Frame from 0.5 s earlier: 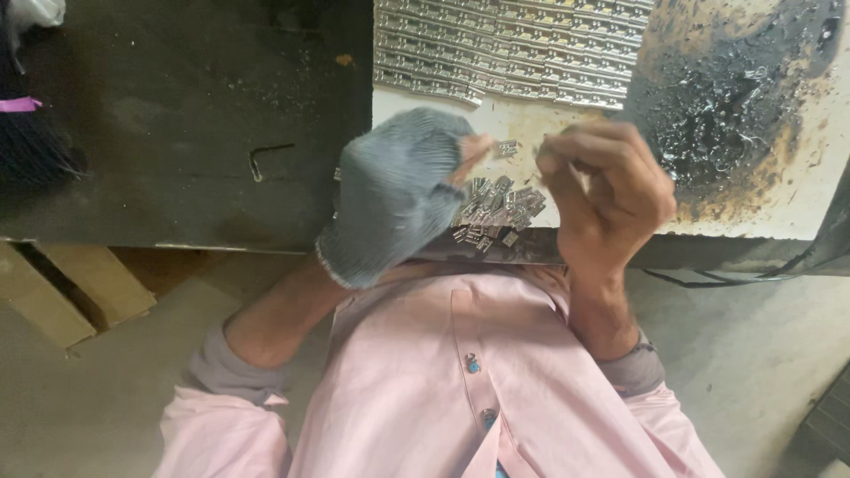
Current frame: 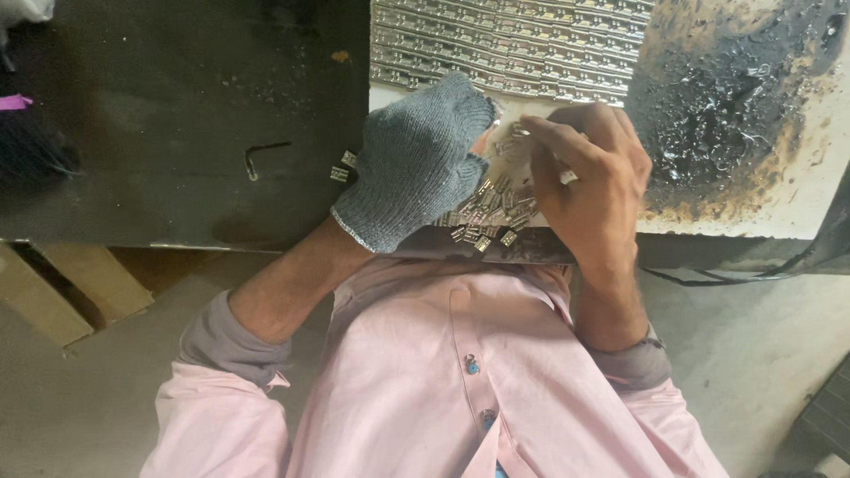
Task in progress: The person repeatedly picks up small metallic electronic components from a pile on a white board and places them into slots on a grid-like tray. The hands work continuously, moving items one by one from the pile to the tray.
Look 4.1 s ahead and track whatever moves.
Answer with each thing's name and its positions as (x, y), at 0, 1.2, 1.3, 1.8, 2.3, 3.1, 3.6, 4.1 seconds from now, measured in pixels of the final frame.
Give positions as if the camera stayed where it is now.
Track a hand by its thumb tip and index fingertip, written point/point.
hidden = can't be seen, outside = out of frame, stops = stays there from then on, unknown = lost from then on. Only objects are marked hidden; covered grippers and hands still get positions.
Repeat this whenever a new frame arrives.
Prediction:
small metal connector: (517, 130) (508, 101) stops
small metal connector: hidden hidden (538, 149) (542, 115) (552, 106) stops
small metal connector: hidden hidden hidden hidden (536, 173) (587, 154) (578, 116) (577, 114)
small metal connector: (495, 112) (488, 95) stops
left hand: (487, 146)/(484, 118) (480, 166)/(489, 150) (489, 170)/(500, 142) (509, 160)/(514, 115) (495, 193)/(505, 161) (524, 165)/(531, 149) (543, 150)/(550, 122) (525, 220)/(515, 188)
right hand: (541, 146)/(529, 122) (558, 162)/(548, 149) (560, 154)/(553, 143) (556, 139)/(551, 121) (553, 178)/(553, 169) (588, 162)/(588, 144) (591, 134)/(591, 112) (546, 207)/(545, 186)

